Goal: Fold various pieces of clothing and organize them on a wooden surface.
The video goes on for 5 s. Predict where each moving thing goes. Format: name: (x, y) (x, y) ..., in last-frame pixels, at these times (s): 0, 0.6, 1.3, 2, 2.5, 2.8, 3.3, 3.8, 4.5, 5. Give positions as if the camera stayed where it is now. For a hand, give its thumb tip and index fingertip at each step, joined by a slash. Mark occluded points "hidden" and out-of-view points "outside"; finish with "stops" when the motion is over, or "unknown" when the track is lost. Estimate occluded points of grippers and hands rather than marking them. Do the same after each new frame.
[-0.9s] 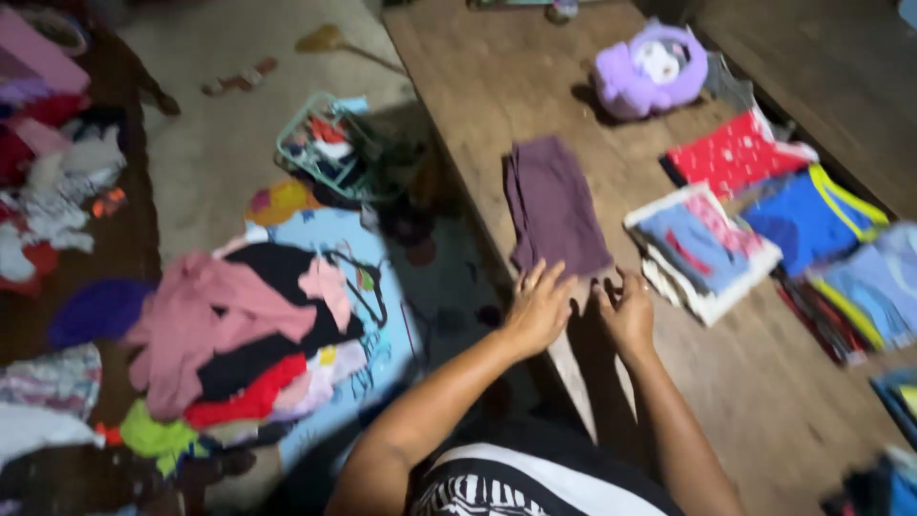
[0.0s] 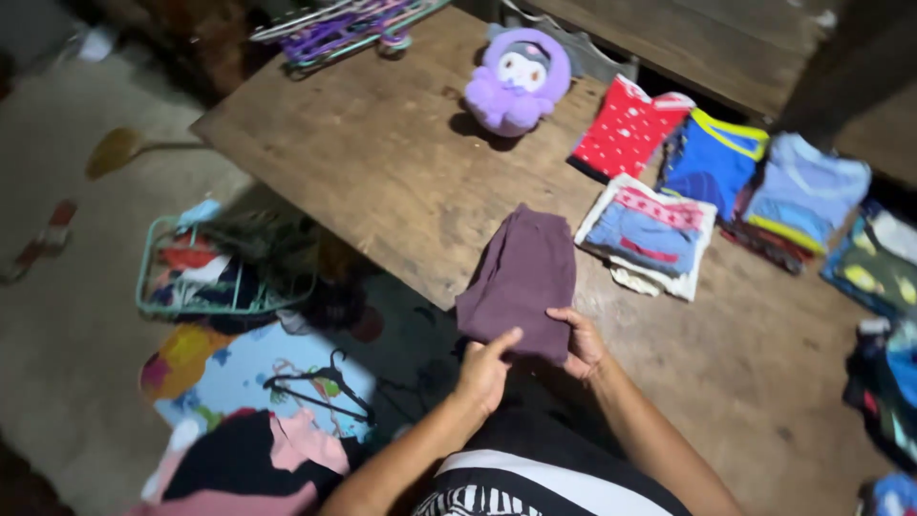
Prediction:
folded dark purple pants: (521, 284) (741, 395) outside outside outside outside stops
folded clothes stack topped with star-trimmed denim shorts: (646, 235) (646, 235) (646, 235) (646, 235) (646, 235) (646, 235) (646, 235) (646, 235) (646, 235) (685, 227)
left hand: (517, 334)/(510, 311) (664, 410)/(702, 383) outside outside outside outside outside (866, 471)/(826, 414) (663, 265)/(636, 234) (669, 210)/(629, 184)
right hand: (550, 311)/(530, 305) (817, 413)/(801, 378) outside outside outside outside outside (851, 452)/(846, 407) (731, 229)/(758, 217) (713, 229)/(734, 228)

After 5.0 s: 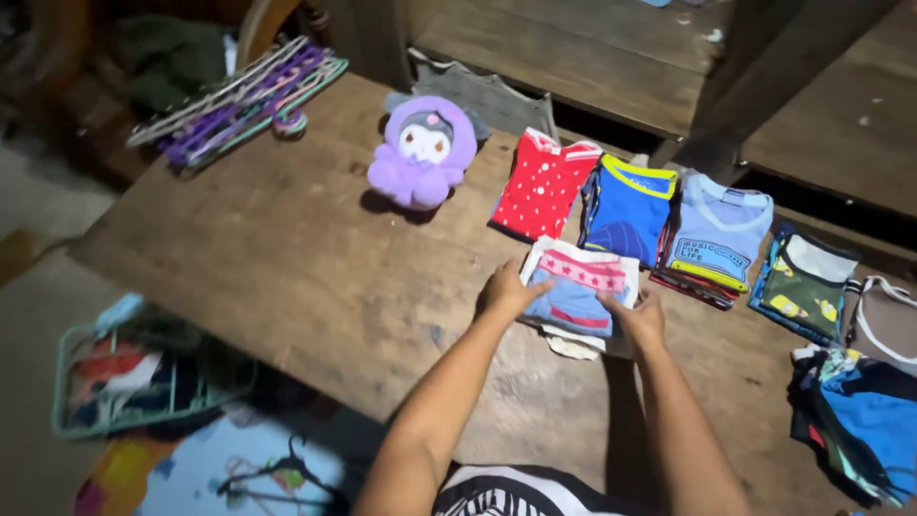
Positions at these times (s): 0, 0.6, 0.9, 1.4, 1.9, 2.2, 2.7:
folded clothes stack topped with star-trimmed denim shorts: (577, 292) (612, 324) (688, 373) outside outside outside outside
left hand: (554, 285)/(516, 260) (577, 324)/(598, 303) (646, 364)/(670, 355) (863, 468)/(878, 448) outside outside outside
right hand: (600, 295)/(622, 286) (633, 353)/(634, 321) (710, 402)/(702, 365) outside outside outside outside

